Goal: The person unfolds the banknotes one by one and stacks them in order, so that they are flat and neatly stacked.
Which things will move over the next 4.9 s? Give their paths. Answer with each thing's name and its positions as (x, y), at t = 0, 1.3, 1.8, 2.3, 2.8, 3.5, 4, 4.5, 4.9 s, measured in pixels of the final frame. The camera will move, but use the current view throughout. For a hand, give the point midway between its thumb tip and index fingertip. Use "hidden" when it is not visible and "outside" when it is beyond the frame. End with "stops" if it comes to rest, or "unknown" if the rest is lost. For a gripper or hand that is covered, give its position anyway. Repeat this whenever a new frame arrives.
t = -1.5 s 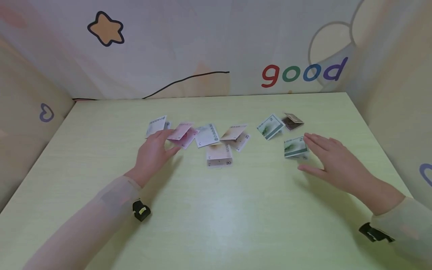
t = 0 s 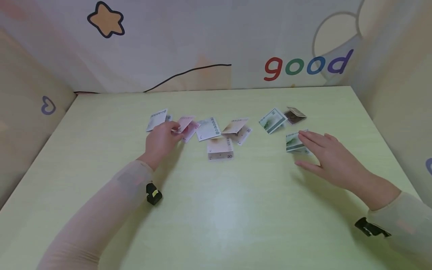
pink 100 banknote: (186, 127) (181, 140) (179, 148) (183, 162) (191, 174) (213, 178) (230, 181) (238, 179) (250, 186)
left hand: (187, 133) (174, 134) (170, 141) (170, 153) (178, 165) (202, 171) (218, 173) (228, 177) (237, 178)
right hand: (295, 151) (295, 151) (295, 152) (293, 154) (289, 155) (285, 158) (281, 161) (268, 171) (259, 184)

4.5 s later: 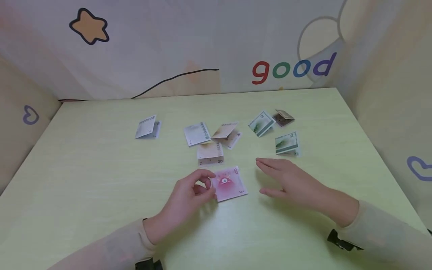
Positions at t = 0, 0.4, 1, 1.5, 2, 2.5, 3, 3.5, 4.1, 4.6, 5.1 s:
pink 100 banknote: (228, 184) (240, 191) (237, 187) (233, 189) (234, 186) (234, 185) (229, 185) stops
left hand: (218, 182) (228, 183) (223, 183) (215, 199) (234, 209) stops
right hand: (258, 174) (250, 188) (254, 194) (254, 192) (254, 191) (251, 190) (243, 190) stops

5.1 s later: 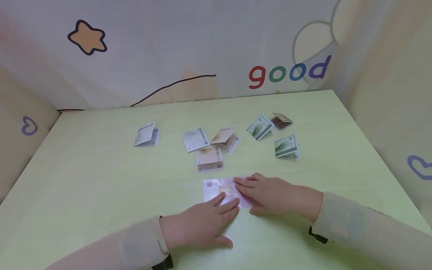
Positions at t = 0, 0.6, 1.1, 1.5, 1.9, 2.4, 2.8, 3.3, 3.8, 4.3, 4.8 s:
pink 100 banknote: (227, 189) (227, 189) (234, 191) stops
right hand: (243, 194) (243, 194) (257, 198) (256, 198) (261, 201) (262, 204) unknown

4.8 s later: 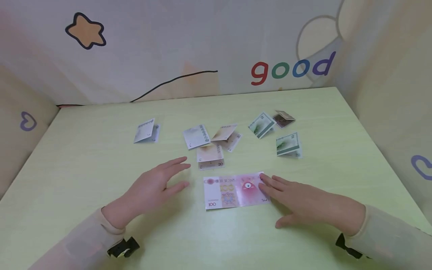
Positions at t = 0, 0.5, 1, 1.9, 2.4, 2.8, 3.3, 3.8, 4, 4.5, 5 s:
teal 50 banknote: (146, 131) (146, 131) (146, 131) (148, 130) (150, 131) (153, 133) (155, 138) (145, 144) (143, 145) (144, 147) (153, 153)
left hand: (193, 172) (174, 149) (159, 131) (159, 127) (160, 128) (163, 127) (160, 127) (147, 128) (142, 128) (139, 129) (147, 133)
right hand: (265, 200) (270, 190) (271, 185) stops

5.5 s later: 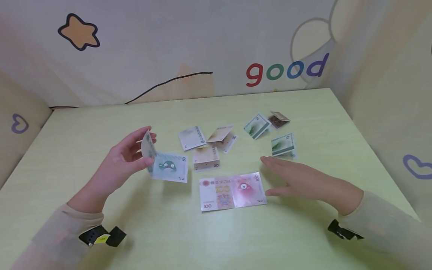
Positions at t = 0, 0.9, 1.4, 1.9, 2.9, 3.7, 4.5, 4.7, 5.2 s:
teal 50 banknote: (165, 164) (200, 173) (220, 176) (227, 177) (233, 176) (231, 176) (232, 181) (231, 184) (232, 187)
left hand: (160, 142) (194, 151) (213, 155) (220, 156) (224, 156) (220, 172) (217, 182) (218, 183) (218, 188)
right hand: (262, 173) (255, 170) (249, 171) (243, 174) (241, 176) (246, 173) (246, 178) (247, 179) (247, 183)

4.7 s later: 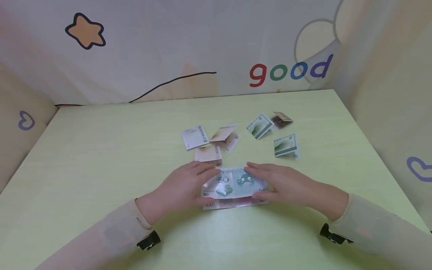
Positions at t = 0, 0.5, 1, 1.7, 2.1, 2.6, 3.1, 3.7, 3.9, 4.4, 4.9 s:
teal 50 banknote: (234, 183) (234, 187) (234, 189) (234, 191) (234, 190) (231, 189) (228, 188) stops
left hand: (220, 183) (220, 187) (221, 190) (220, 194) (229, 205) (234, 213) (233, 214) (232, 217) stops
right hand: (249, 179) (249, 183) (249, 186) (252, 196) (252, 197) (244, 192) (242, 189) stops

